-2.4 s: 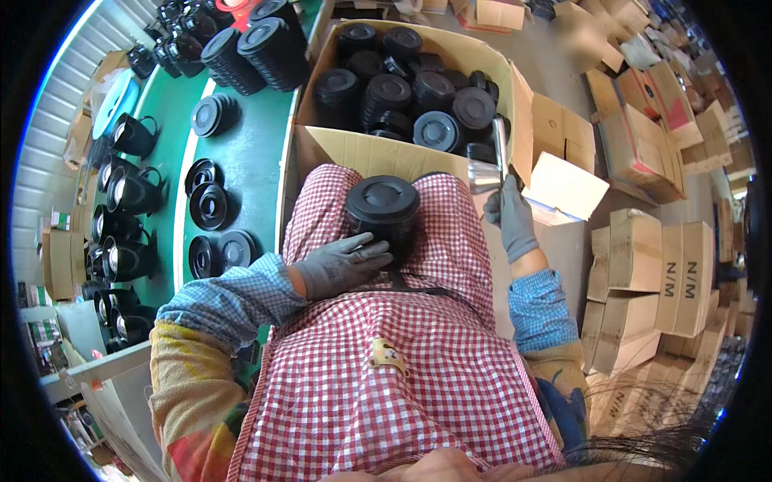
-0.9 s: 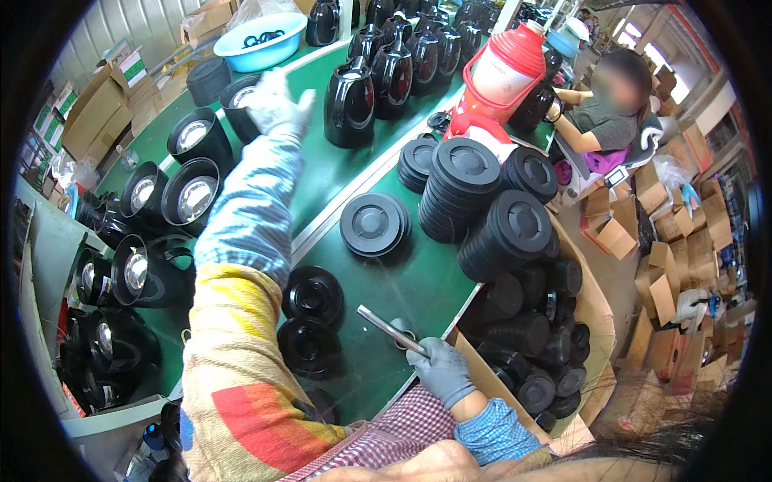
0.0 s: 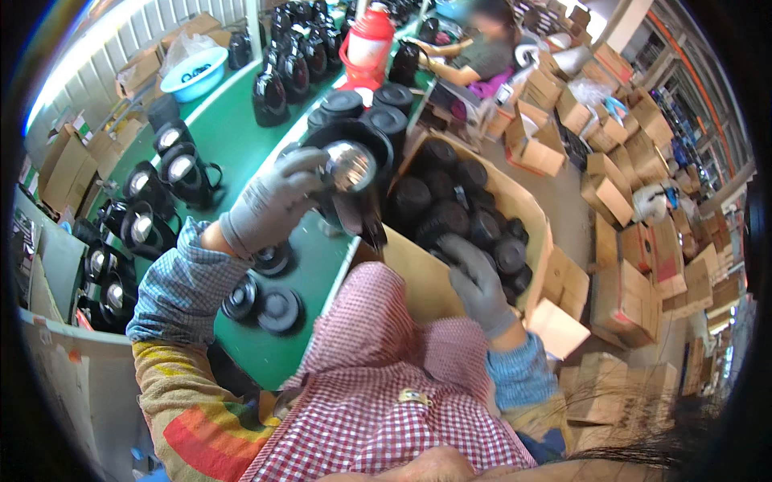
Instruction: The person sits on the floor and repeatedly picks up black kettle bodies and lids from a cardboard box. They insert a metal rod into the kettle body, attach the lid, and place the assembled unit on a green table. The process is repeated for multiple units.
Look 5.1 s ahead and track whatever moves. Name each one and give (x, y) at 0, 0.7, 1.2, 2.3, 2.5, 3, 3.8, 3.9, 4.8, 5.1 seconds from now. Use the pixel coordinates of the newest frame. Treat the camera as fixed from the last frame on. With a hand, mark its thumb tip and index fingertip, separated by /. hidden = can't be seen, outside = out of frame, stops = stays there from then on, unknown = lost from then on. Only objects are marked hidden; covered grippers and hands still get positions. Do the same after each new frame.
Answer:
black kettle body: (350, 178) (415, 367) (426, 358) (437, 361) (436, 368) (434, 365) (426, 370) (431, 371) (427, 358) (425, 355)
round black plastic lid: (273, 258) (273, 258) (273, 258) (447, 338) (437, 355) (435, 353) (426, 353) (429, 353) (431, 346) (427, 343)
left hand: (311, 204)/(318, 191) (390, 347)/(404, 346) (371, 304)/(382, 286) (439, 314)/(449, 319) (432, 340)/(438, 341) (430, 344)/(436, 345) (426, 346)/(437, 338) (428, 348)/(438, 336) (436, 320)/(439, 315) (462, 330)/(466, 327)
right hand: (449, 275)/(451, 247) (445, 374)/(448, 362) (431, 365)/(432, 335) (479, 327)/(452, 330) (447, 354)/(449, 354) (446, 351)/(446, 351) (443, 348)/(443, 322) (448, 345)/(446, 320) (443, 376)/(448, 318) (416, 374)/(405, 337)

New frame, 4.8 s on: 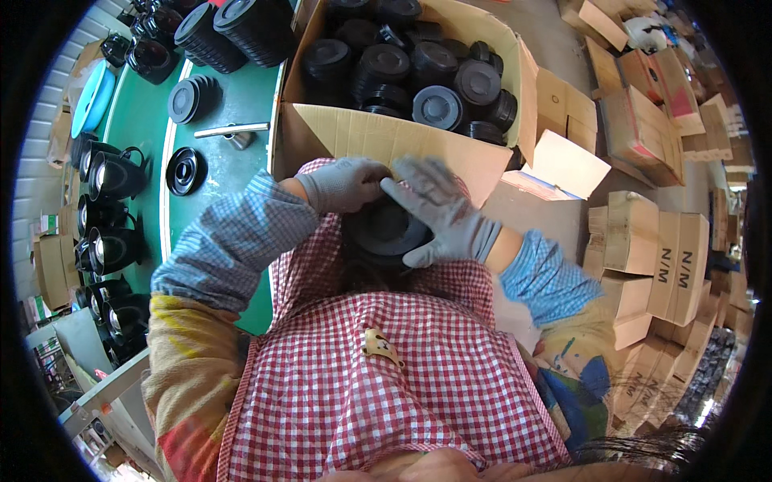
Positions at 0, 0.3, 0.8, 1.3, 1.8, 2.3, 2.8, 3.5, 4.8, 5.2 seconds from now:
black kettle body: (384, 243) (374, 242) (367, 237) (371, 241) (373, 245) (381, 234) (383, 263) (384, 258) (392, 244) (386, 240)
round black plastic lid: (388, 224) (380, 218) (376, 211) (380, 212) (376, 217) (383, 213) (381, 237) (371, 232) (394, 215) (384, 209)
left hand: (386, 189)/(392, 181) (421, 193)/(431, 186) (421, 202)/(416, 198) (419, 196)/(416, 192) (409, 191)/(412, 178) (376, 181)/(382, 164) (379, 253)/(384, 209) (368, 247)/(382, 188) (409, 194)/(420, 184) (400, 178)/(404, 168)
right hand: (403, 266)/(385, 184) (373, 269)/(339, 228) (371, 275)/(340, 238) (372, 271)/(338, 237) (382, 268)/(348, 230) (399, 258)/(388, 191) (391, 266)/(398, 205) (389, 260)/(385, 201) (405, 246)/(369, 209) (405, 201)/(400, 156)

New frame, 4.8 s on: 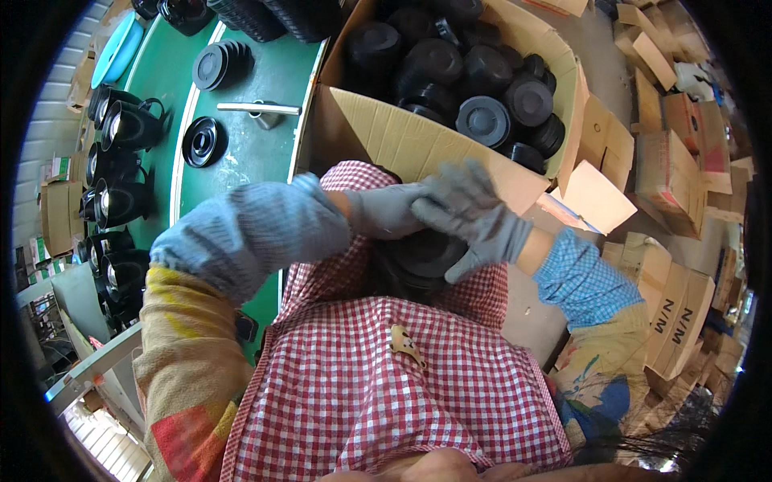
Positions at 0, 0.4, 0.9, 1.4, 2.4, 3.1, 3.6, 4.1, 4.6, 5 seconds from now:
black kettle body: (413, 263) (406, 254) (413, 275) (403, 248) stops
metal T-handle wrench: (262, 112) (262, 112) (262, 112) (370, 173) (392, 266) (380, 229) (383, 234) (400, 218) (406, 236) (391, 212)
round black plastic lid: (425, 247) (415, 234) (414, 267) (400, 240) stops
left hand: (442, 218)/(455, 207) (435, 198)/(440, 185) (297, 143)/(298, 111) (324, 186)/(319, 168) (382, 258)/(372, 253) (400, 293)/(417, 274) (461, 311)/(456, 296) (422, 320)/(429, 307) (358, 291)/(366, 263) (333, 268)/(333, 228)
right hand: (429, 276)/(398, 232) (439, 233)/(443, 182) (441, 272)/(448, 216) (418, 212)/(410, 153) (409, 304)/(392, 256) (435, 255)/(388, 213) (356, 226)/(352, 205) (405, 185)/(415, 201) (402, 210)/(418, 199) (407, 182)/(435, 191)

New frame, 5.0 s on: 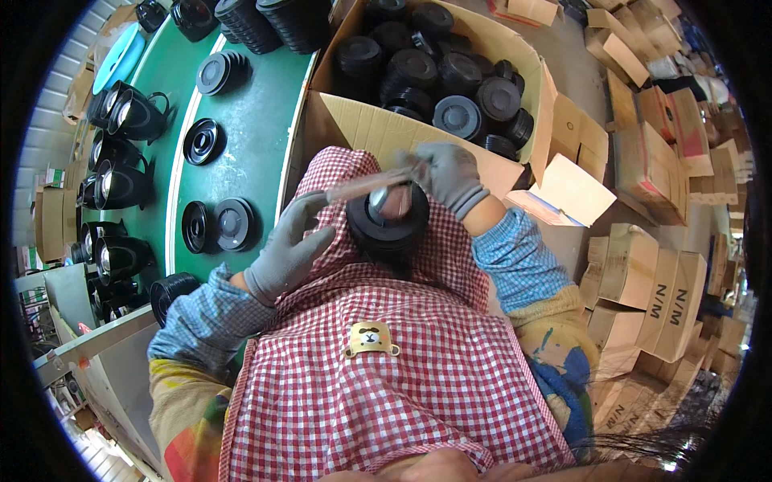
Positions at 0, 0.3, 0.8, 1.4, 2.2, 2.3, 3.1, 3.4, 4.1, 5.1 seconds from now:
black kettle body: (387, 231) (393, 225) (397, 226) (394, 224) (394, 224) (399, 222) (394, 214) (384, 221) (389, 216) (408, 210)
metal T-handle wrench: (380, 188) (434, 137) (455, 132) (267, 119) (238, 126) stops
round black plastic lid: (387, 211) (396, 200) (407, 201) (404, 196) (404, 196) (407, 196) (348, 103) (255, 140) (256, 157) (256, 157)
round black plastic lid: (195, 227) (195, 227) (195, 227) (195, 227) (195, 227) (195, 227) (195, 227) (195, 227) (207, 217) (419, 199)
left hand: (328, 229)/(329, 197) (384, 249)/(388, 185) (374, 208)/(380, 159) (253, 145)/(246, 144) (340, 117)/(378, 133) (374, 132)/(402, 151) (325, 113)/(332, 106) (266, 162)/(254, 147) (187, 208)/(186, 200) (399, 173)/(416, 185)
right hand: (393, 157)/(419, 171) (432, 165)/(427, 166) (454, 163)/(451, 167) (417, 137)/(411, 114) (503, 178)/(476, 162) (484, 181)/(462, 166) (449, 139)/(439, 128) (405, 214)/(404, 188) (448, 171)/(439, 161) (446, 214)/(431, 201)

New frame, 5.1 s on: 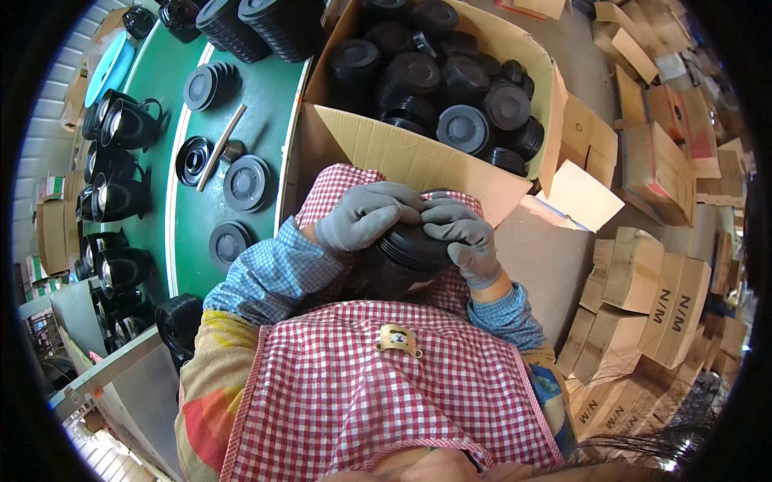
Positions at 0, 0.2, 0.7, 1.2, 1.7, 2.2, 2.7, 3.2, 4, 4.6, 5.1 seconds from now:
black kettle body: (404, 259) (395, 260) (401, 264) (404, 277) (409, 279) (406, 229) (376, 248) (399, 262) (395, 249) (388, 268) (407, 262)
round black plastic lid: (417, 237) (413, 240) (413, 242) (410, 250) (414, 255) (414, 220) (391, 235) (405, 243) (403, 235) (398, 248) (412, 256)
left hand: (395, 212)/(414, 220) (400, 221)/(413, 216) (399, 236)/(415, 230) (398, 252)/(412, 243) (402, 257)/(412, 247) (427, 185)/(414, 187) (427, 200)/(426, 185) (436, 215)/(451, 210) (429, 215)/(433, 211) (426, 215)/(436, 207) (367, 208)/(382, 213)
right hand: (445, 256)/(430, 237) (441, 241)/(431, 240) (435, 236)/(430, 244) (429, 235)/(420, 225) (408, 217)/(413, 137) (348, 316)/(320, 249) (388, 274)/(365, 216) (387, 266)/(358, 218) (418, 267)/(382, 233) (388, 286)/(347, 253) (415, 241)/(407, 217)

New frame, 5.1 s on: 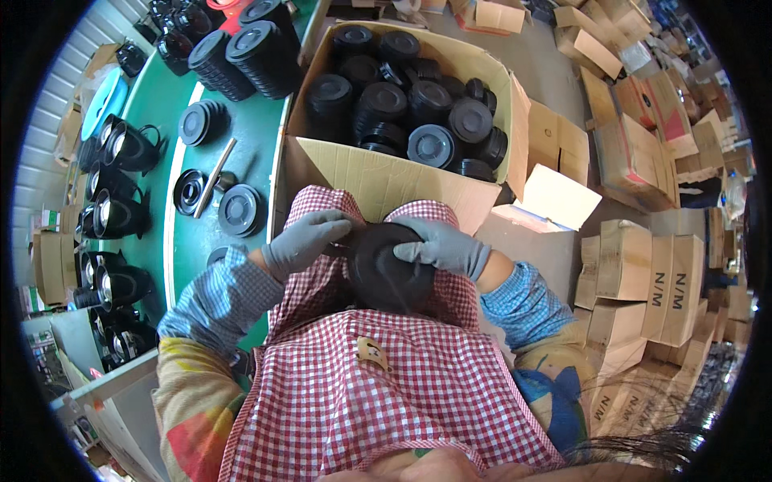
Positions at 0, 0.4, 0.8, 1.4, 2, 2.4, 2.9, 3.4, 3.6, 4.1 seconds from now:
black kettle body: (388, 270) (351, 241) (240, 179) (148, 86) (159, 79) stops
black kettle body: (130, 147) (130, 147) (130, 147) (130, 147) (130, 143) (123, 129) (359, 251) (388, 271) (388, 257) (385, 247)
left hand: (347, 224)/(361, 229) (282, 252)/(320, 255) (244, 243)/(241, 233) (157, 88)/(152, 92) (138, 136)/(126, 127) (132, 152)/(123, 140) (314, 260)/(331, 247) (355, 248)/(386, 232) (321, 213)/(328, 182) (212, 140)/(188, 119)
right hand: (394, 250)/(385, 231) (421, 272)/(404, 216) (418, 205)/(415, 183) (423, 219)/(426, 204) (432, 223)/(435, 208) (427, 216)/(429, 201) (388, 216)/(374, 193) (411, 261)/(415, 232) (393, 269)/(397, 235) (406, 234)/(401, 208)

